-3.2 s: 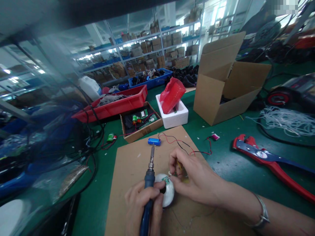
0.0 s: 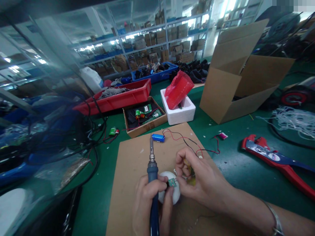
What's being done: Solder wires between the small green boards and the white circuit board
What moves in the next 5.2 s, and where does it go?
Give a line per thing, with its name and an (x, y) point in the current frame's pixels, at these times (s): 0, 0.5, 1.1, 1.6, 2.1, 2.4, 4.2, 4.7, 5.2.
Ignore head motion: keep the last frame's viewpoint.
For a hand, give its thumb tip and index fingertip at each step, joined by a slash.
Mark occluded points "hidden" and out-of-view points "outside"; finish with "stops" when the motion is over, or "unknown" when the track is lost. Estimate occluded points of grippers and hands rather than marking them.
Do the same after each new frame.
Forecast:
soldering iron with blue handle: (153, 173) (153, 174) (159, 178) (157, 178) (157, 177) (156, 177) (149, 169) (168, 159) (158, 164)
small green board: (172, 183) (172, 184) (174, 182) hidden hidden hidden (171, 169) (178, 165) (184, 163)
white-framed circuit board with wires: (190, 172) (190, 172) (190, 169) (194, 175) (193, 175) (192, 174) (207, 184) (209, 184) (210, 178)
left hand: (166, 187)/(167, 188) (165, 189)/(169, 191) (166, 195)/(176, 197) (167, 197)/(172, 196) (167, 195)/(173, 195) (167, 196)/(173, 193) (174, 185)/(163, 184) (185, 175)/(180, 168) (177, 179)/(169, 175)
right hand: (182, 178)/(178, 168) (184, 182)/(179, 171) (182, 175)/(178, 158) (183, 168)/(181, 167) (196, 173)/(189, 177) (193, 178)/(189, 181) (190, 178)/(188, 178) (192, 176)/(188, 176) (191, 182)/(189, 178)

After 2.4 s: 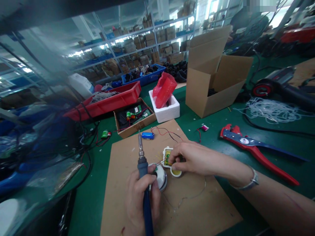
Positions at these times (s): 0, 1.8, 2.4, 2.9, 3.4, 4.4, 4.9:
soldering iron with blue handle: (143, 168) (133, 160) (150, 150) (143, 156) (137, 155) hidden hidden
small green board: hidden (156, 160) (162, 156) (167, 153) (168, 149) (164, 151) (165, 150)
white-framed circuit board with wires: (174, 162) (184, 169) (186, 169) (185, 164) (185, 162) (175, 166) (177, 166)
left hand: (153, 184)/(156, 179) (158, 173)/(145, 171) (167, 163)/(160, 156) (161, 168)/(151, 164) (153, 166)/(142, 164) unknown
right hand: (176, 166)/(173, 169) (172, 166)/(171, 167) (175, 164)/(171, 165) (173, 169)/(171, 166) (179, 169)/(180, 168) (170, 173)/(171, 162) (173, 167)/(171, 161)

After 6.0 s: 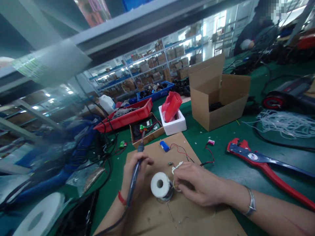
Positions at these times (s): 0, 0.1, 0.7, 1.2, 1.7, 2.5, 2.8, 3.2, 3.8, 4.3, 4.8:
soldering iron with blue handle: (138, 159) (144, 158) (150, 159) (146, 159) (147, 160) (141, 169) (145, 171) (145, 172) (142, 173) (144, 173) (145, 174)
small green board: (170, 164) (170, 165) (164, 168) (160, 170) (161, 165) (158, 171) (157, 176) (157, 176) (158, 175) (159, 176) (161, 176)
white-framed circuit board with wires: (181, 177) (181, 177) (185, 183) (182, 182) (183, 182) (181, 180) stops
left hand: (148, 159)/(147, 158) (153, 160)/(151, 159) (160, 167)/(158, 163) (155, 167)/(153, 165) (158, 171)/(153, 169) (156, 174)/(151, 174) (156, 178)/(154, 178) (156, 179)/(153, 177) (155, 178)/(149, 174) (157, 181)/(152, 175) (157, 181)/(154, 175)
right hand: (181, 186)/(179, 189) (180, 181)/(179, 184) (173, 164)/(175, 171) (172, 164)/(176, 170) (172, 167)/(174, 174) (174, 168)/(177, 174) (174, 172)/(174, 175) (166, 175)/(166, 177) (166, 174)/(166, 177) (167, 178)/(167, 182) (168, 177)/(169, 180)

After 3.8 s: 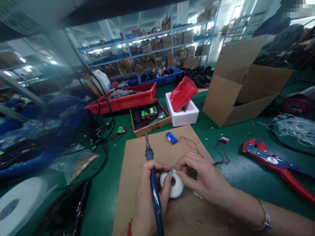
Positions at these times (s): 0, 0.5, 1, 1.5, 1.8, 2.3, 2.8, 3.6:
soldering iron with blue handle: (151, 167) (154, 168) (156, 169) (155, 168) (155, 169) (129, 172) (144, 174) (165, 176)
small green board: (172, 172) (173, 173) (175, 173) (176, 173) (176, 173) stops
white-framed circuit board with wires: (194, 178) (194, 178) (194, 178) (194, 178) hidden hidden hidden (192, 170)
left hand: (167, 174)/(160, 169) (169, 178)/(166, 171) (170, 178)/(168, 172) (170, 177)/(168, 172) (169, 176)/(168, 171) (127, 195)/(123, 169) unknown
right hand: (180, 171)/(181, 175) (182, 176)/(183, 180) (182, 174)/(184, 178) (183, 172)/(183, 177) (183, 174)/(184, 182) (184, 175)/(184, 181) (185, 174)/(185, 181) (186, 177)/(185, 184)

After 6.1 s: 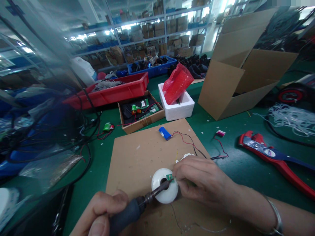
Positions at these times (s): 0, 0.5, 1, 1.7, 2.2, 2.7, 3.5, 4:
soldering iron with blue handle: hidden hidden (137, 183) (155, 182) stops
right hand: (179, 174)/(178, 184) (179, 175)/(177, 184) (180, 176)/(178, 185) (185, 171)/(190, 176) (183, 182)/(182, 183) (185, 195)/(184, 191) (181, 175)/(183, 177) (177, 175)/(178, 179)

